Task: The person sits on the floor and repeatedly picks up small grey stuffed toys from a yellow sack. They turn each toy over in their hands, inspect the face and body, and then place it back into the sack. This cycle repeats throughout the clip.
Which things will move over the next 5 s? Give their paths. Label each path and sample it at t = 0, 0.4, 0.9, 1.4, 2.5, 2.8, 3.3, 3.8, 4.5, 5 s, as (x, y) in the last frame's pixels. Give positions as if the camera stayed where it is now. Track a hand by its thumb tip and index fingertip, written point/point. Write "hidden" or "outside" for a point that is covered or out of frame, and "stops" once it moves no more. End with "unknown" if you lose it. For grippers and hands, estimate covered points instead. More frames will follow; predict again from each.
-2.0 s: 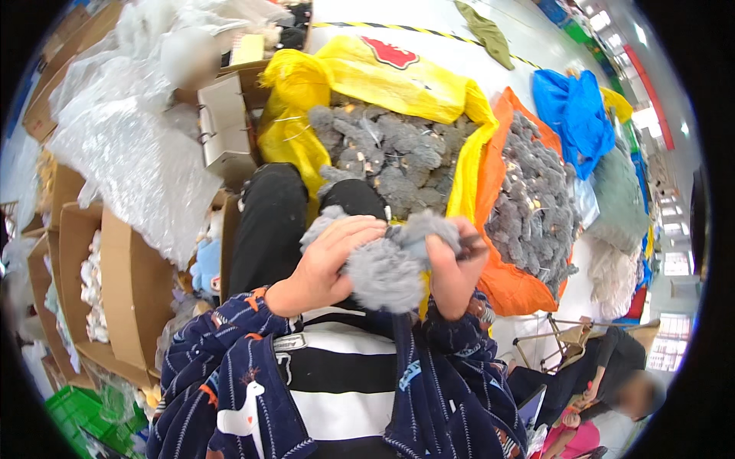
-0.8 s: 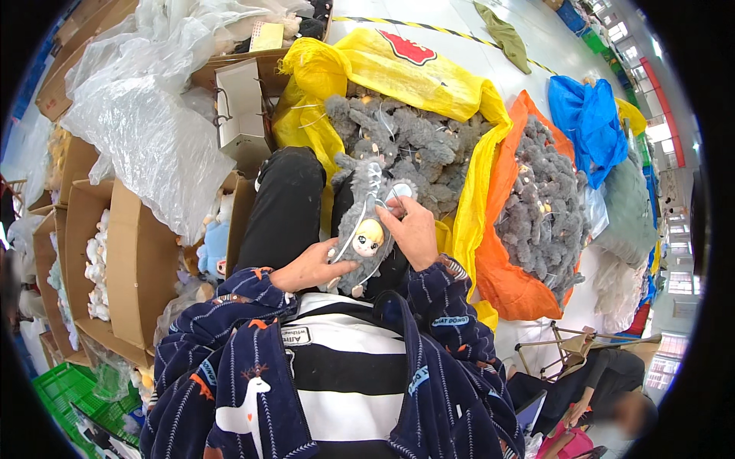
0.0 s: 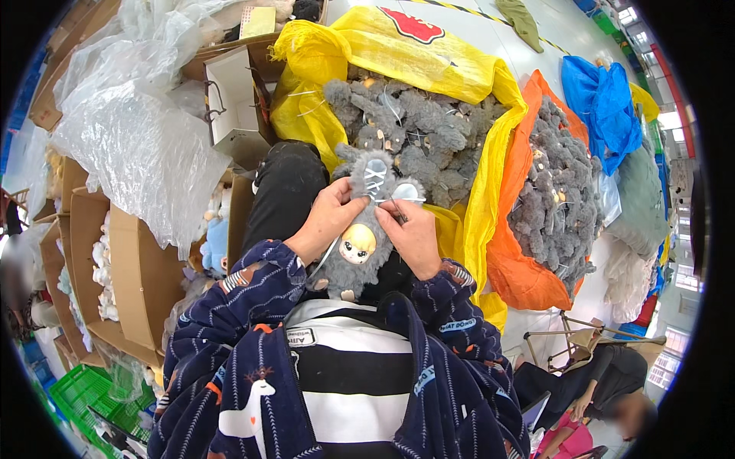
grey plush bunny doll: (363, 229) (362, 229) (360, 226) (359, 225) (359, 234) (356, 232) (375, 220) (377, 208) (372, 216) (373, 220)
small metal thread snips: (399, 213) (407, 202) hidden hidden hidden hidden hidden (407, 272) (381, 223) (391, 232)
left hand: (368, 200)/(371, 185) (368, 198)/(372, 182) (365, 194)/(369, 177) (364, 192)/(367, 174) (341, 216)/(346, 208) (309, 246)/(313, 222) (357, 255)/(358, 232) (375, 251)/(371, 230) (370, 261)/(369, 231) (365, 250)/(368, 234)
right hand: (381, 214)/(386, 210) (382, 210)/(382, 210) (389, 221)/(390, 199) (385, 213)/(386, 192) (364, 242)/(373, 220) (369, 242)/(379, 221) (378, 267)/(389, 263) (404, 235)/(398, 236) (379, 246)/(378, 211) (380, 239)/(384, 209)

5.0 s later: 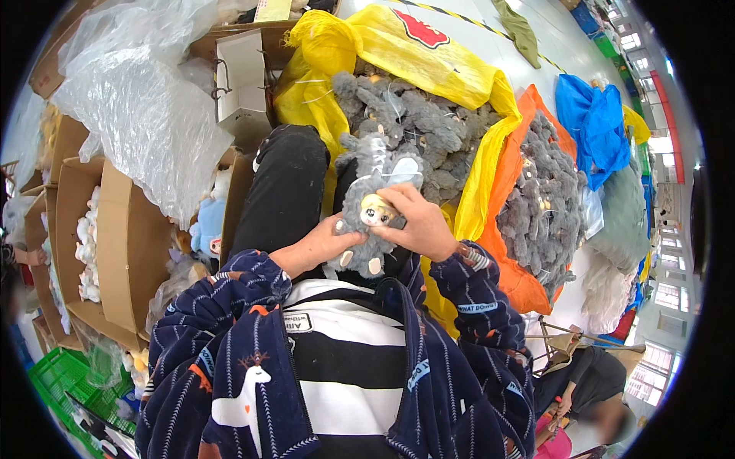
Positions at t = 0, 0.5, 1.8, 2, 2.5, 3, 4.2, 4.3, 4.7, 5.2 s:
grey plush bunny doll: (374, 207) (367, 182) (365, 166) (375, 163) (365, 176) (367, 183) (335, 160) (344, 157) (363, 171) (357, 178)
small metal thread snips: (393, 218) (405, 228) (394, 241) (410, 215) (407, 222) (404, 232) (365, 252) (361, 253) (411, 223) (406, 225)
left hand: (364, 236)/(367, 221) (362, 226)/(364, 206) (368, 207)/(365, 188) (362, 206)/(353, 180) (354, 198)/(344, 195) (346, 198)/(343, 218) (357, 189)/(361, 169) (356, 184)/(360, 170) (381, 213)/(377, 186) (358, 182)/(352, 171)
right hand: (382, 224)/(388, 196) (396, 223)/(400, 216) (394, 214)/(391, 218) (393, 217)/(392, 217) (390, 219)/(390, 220) (390, 227)/(398, 224) (370, 238)/(365, 232) (363, 244)/(358, 236) (380, 229)/(394, 208) (375, 237)/(391, 209)

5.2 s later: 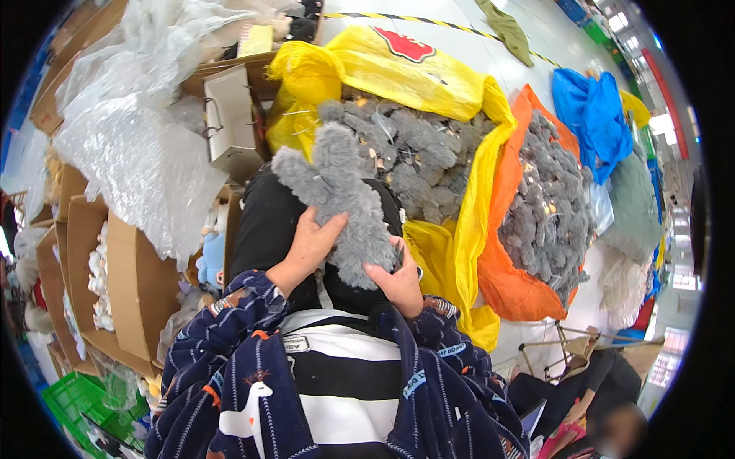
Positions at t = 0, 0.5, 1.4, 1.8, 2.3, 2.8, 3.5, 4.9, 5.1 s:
grey plush bunny doll: (347, 209) (588, 178) hidden hidden hidden hidden hidden hidden hidden
grey plush bunny doll: hidden (372, 173) (365, 156) (369, 208) (360, 242) (346, 262) (333, 270) (355, 239) (353, 242)
small metal thread snips: (399, 252) hidden hidden hidden hidden hidden hidden (384, 258) (373, 250)
left hand: (346, 214)/(342, 202) (352, 209)/(356, 198) (349, 219)/(355, 214) (347, 248)/(344, 175) (368, 275)/(356, 226) (332, 223)/(339, 205) (325, 213)/(329, 191) (362, 273)/(364, 238) (359, 276)/(362, 240)
right hand: (367, 267)/(383, 237) (505, 201)/(503, 195) (383, 165)/(383, 156) (451, 205)/(419, 210) (395, 222)/(389, 220) (382, 218)/(377, 211) (378, 221)/(369, 220) (378, 261)/(380, 227) (376, 260)/(373, 222)

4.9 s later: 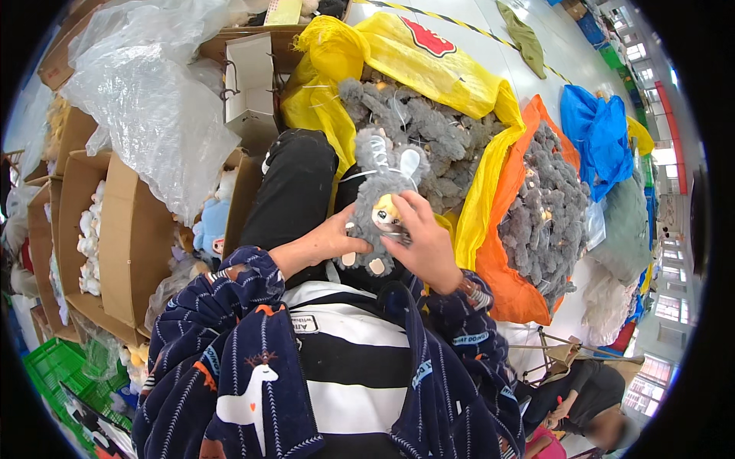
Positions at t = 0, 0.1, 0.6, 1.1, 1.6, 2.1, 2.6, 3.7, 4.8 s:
grey plush bunny doll: (381, 207) (379, 209) (373, 212) (375, 181) (375, 175) (377, 167) (381, 172) (397, 157) (367, 177)
small metal thread snips: (397, 234) (387, 225) (375, 207) (388, 244) (420, 222) (417, 226) (433, 226) (395, 232) hidden
left hand: (372, 248)/(375, 214) (368, 251)/(373, 217) (371, 245)/(376, 224) (374, 213)/(377, 200) (376, 208)/(375, 190) (374, 213)/(379, 191) (371, 206)/(372, 188) (364, 184)/(361, 163) (360, 175)/(366, 171)
right hand: (391, 237)/(398, 202) (388, 236)/(391, 197) (375, 228)/(373, 205) (379, 248)/(390, 234) (403, 221)/(402, 226) (395, 223)/(403, 222) (414, 219)/(409, 221) (388, 233)/(390, 223) (398, 231)/(409, 211)

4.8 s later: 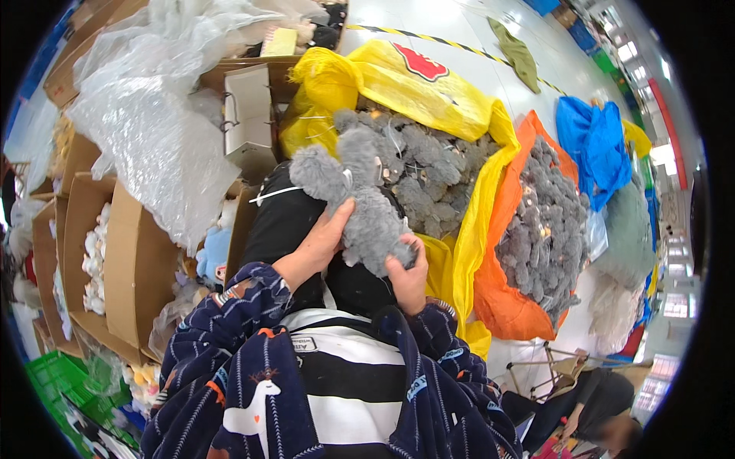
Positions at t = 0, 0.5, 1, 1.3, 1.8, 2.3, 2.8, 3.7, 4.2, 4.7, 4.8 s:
grey plush bunny doll: (362, 207) (567, 222) hidden hidden hidden hidden hidden hidden hidden hidden hidden
grey plush bunny doll: hidden (392, 145) (392, 145) (385, 142) (440, 154) (381, 231) (362, 227) (352, 207) (338, 204) (352, 202) (353, 205)
small metal thread snips: hidden hidden hidden hidden hidden hidden (396, 266) (412, 258) (404, 253) (398, 250) (398, 255)
left hand: (352, 206)/(359, 201) (350, 188)/(358, 187) (366, 222)/(370, 220) (365, 224)/(368, 222) (365, 215)/(365, 203) (365, 279)/(369, 245) (355, 264)/(364, 244) (355, 255)/(366, 229) (350, 223)/(354, 205) (361, 234)/(360, 210) (356, 227)/(355, 203)
right hand: (392, 259)/(402, 238) (539, 238)/(535, 231) (385, 169)/(392, 163) (371, 150)/(377, 144) (456, 158)/(454, 154) (426, 206)/(416, 202) (379, 267)/(382, 255) (389, 257)/(389, 251) (382, 264)/(384, 253) (368, 264)/(380, 242) (368, 268)/(380, 241)

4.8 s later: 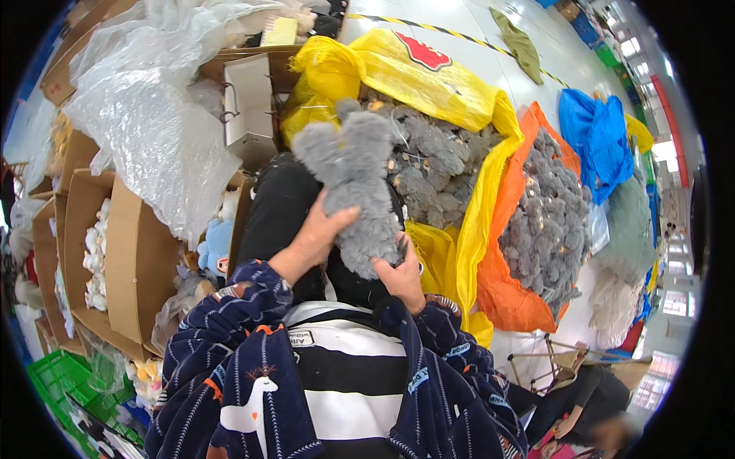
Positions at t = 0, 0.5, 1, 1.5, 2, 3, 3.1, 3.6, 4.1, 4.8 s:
grey plush bunny doll: (356, 195) (430, 193) hidden hidden hidden hidden hidden hidden hidden hidden
grey plush bunny doll: hidden hidden (405, 179) (391, 177) (370, 191) (386, 228) (383, 227) (365, 207) (351, 190) (355, 200)
small metal thread snips: (402, 244) (426, 206) (442, 182) (419, 211) (379, 259) hidden hidden (416, 232) (407, 236) (406, 247)
left hand: (359, 216)/(358, 193) (344, 204)/(348, 189) (362, 205)/(368, 202) (363, 214)/(368, 212) (357, 208)/(355, 192) (374, 270)/(377, 250) (372, 265)/(376, 247) (361, 239)/(366, 226) (359, 243)/(369, 221) (361, 226)/(362, 196)
right hand: (371, 258)/(384, 231) (457, 244)/(454, 233) (436, 174)/(433, 175) (385, 158)/(386, 158) (388, 257)/(380, 246) (419, 209)/(406, 203) (419, 212)/(408, 203) (395, 235)/(389, 233) (385, 240)/(387, 238) (386, 250)/(392, 230)

